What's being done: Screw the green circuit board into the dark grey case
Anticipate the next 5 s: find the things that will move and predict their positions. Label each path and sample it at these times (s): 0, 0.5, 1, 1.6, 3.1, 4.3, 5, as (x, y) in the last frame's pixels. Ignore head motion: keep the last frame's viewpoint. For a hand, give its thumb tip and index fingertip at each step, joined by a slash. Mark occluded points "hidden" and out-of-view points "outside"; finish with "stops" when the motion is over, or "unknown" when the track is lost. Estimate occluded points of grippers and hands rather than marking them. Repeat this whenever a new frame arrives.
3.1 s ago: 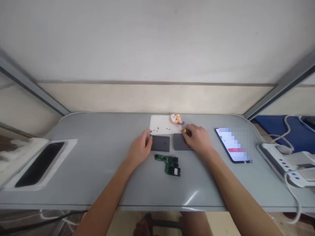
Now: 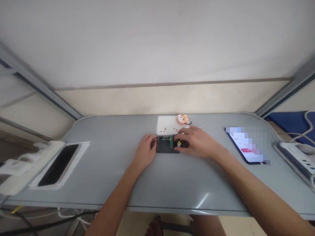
black and yellow screwdriver: (183, 144) (182, 145) (182, 146) (188, 139) (195, 121) (188, 128) (189, 129)
tiny black screw: (176, 129) (176, 129) (176, 129) (176, 129) (173, 127) (168, 140) hidden
left hand: (155, 140)/(159, 138) (156, 142)/(160, 138) (156, 141)/(160, 139) (156, 140)/(158, 133) (173, 152)/(173, 136) (167, 140)/(168, 142) (176, 149)/(172, 139)
right hand: (176, 147)/(175, 140) (175, 149)/(175, 143) (174, 151)/(174, 143) (183, 138)/(178, 135) (205, 112)/(198, 120) (195, 117)/(189, 126) (194, 125)/(191, 123)

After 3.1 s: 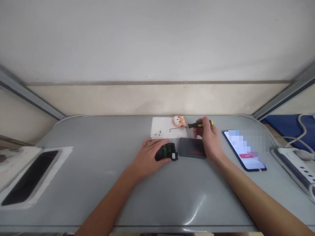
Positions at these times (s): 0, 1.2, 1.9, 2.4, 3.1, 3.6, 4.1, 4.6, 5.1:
black and yellow screwdriver: (193, 125) (186, 134) (187, 136) (186, 137) (185, 138) (175, 137) (186, 129) stops
tiny black screw: (170, 131) (164, 146) hidden hidden hidden hidden hidden hidden hidden
left hand: (169, 159)/(170, 141) (162, 147)/(163, 148) (173, 156)/(168, 145) (172, 157)/(171, 146) (173, 157)/(171, 146) (172, 157)/(171, 146) (173, 157)/(171, 148) (173, 158)/(171, 150) (172, 158)/(170, 152)
right hand: (205, 117)/(196, 124) (194, 122)/(187, 131) (193, 132)/(190, 129) (186, 135)/(187, 132) (185, 136)/(185, 132) (171, 137)/(172, 136) (181, 121)/(180, 127) (180, 124)/(182, 132) (184, 120)/(187, 128)

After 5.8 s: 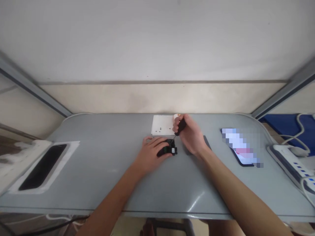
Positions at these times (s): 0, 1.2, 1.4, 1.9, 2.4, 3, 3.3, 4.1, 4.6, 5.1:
black and yellow screwdriver: (180, 128) (183, 128) (178, 130) (180, 130) (186, 126) (182, 130) (185, 129) (180, 130) (187, 122) (180, 126)
tiny black screw: (170, 128) (170, 128) (170, 128) (170, 128) (170, 128) (170, 128) (170, 128) (170, 128) (170, 128) (163, 134)
left hand: (171, 154)/(169, 148) (171, 153)/(169, 147) (171, 153)/(169, 147) (171, 153)/(169, 147) (170, 154)/(169, 143) (171, 157)/(170, 150) (172, 157)/(171, 150) (171, 156)/(172, 149) (170, 153)/(171, 148) (155, 138)/(157, 135)
right hand: (186, 113)/(181, 120) (188, 113)/(182, 121) (185, 115)/(182, 121) (183, 116)/(184, 123) (184, 115)/(185, 124) (188, 112)/(178, 117) (185, 116)/(187, 127) (182, 116)/(182, 122) (192, 110)/(190, 121) (187, 112)/(182, 123)

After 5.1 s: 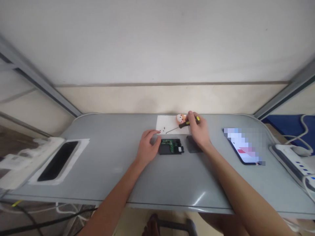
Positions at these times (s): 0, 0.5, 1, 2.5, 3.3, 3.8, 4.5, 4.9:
black and yellow screwdriver: (184, 125) (182, 127) (181, 125) (174, 129) (177, 125) (176, 126) (175, 128) (174, 129)
left hand: (159, 137)/(161, 133) (162, 139)/(163, 138) (162, 138)/(163, 138) (161, 141)/(165, 141) (162, 140)/(164, 141) (158, 138)/(162, 135) (160, 139)/(165, 141) (160, 139)/(165, 141)
right hand: (190, 112)/(185, 122) (189, 113)/(185, 123) (186, 113)/(185, 119) (176, 122)/(175, 121) (182, 116)/(180, 117) (180, 118)/(178, 119) (177, 121)/(176, 120) (171, 120)/(179, 122)

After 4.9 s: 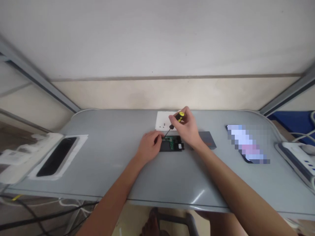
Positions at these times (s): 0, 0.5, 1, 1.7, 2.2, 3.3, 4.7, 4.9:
black and yellow screwdriver: (174, 125) (170, 121) (169, 123) (171, 120) (168, 123) (173, 122) stops
right hand: (171, 115)/(179, 117) (177, 103)/(164, 107) (169, 108)/(170, 114) (177, 103)/(166, 111) (171, 106)/(166, 113) (177, 103)/(173, 113) (176, 103)/(171, 113) (173, 106)/(174, 114)

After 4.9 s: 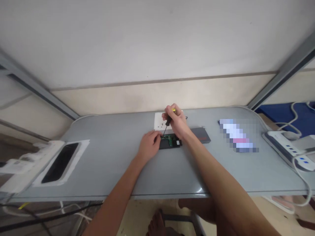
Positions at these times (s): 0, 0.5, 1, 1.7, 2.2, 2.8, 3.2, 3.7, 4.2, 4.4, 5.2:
black and yellow screwdriver: (169, 121) (169, 122) (169, 123) (169, 118) (166, 120) (169, 119) (166, 121) (168, 121) (171, 122) (174, 125) (170, 123)
right hand: (168, 106)/(170, 113) (169, 106)/(172, 113) (166, 108)/(172, 115) (173, 103)/(166, 111) (168, 106)/(165, 113) (166, 107)/(174, 114) (165, 108)/(166, 113) (165, 108)/(168, 111) (171, 108)/(172, 112) (182, 102)/(178, 113) (169, 108)/(173, 115)

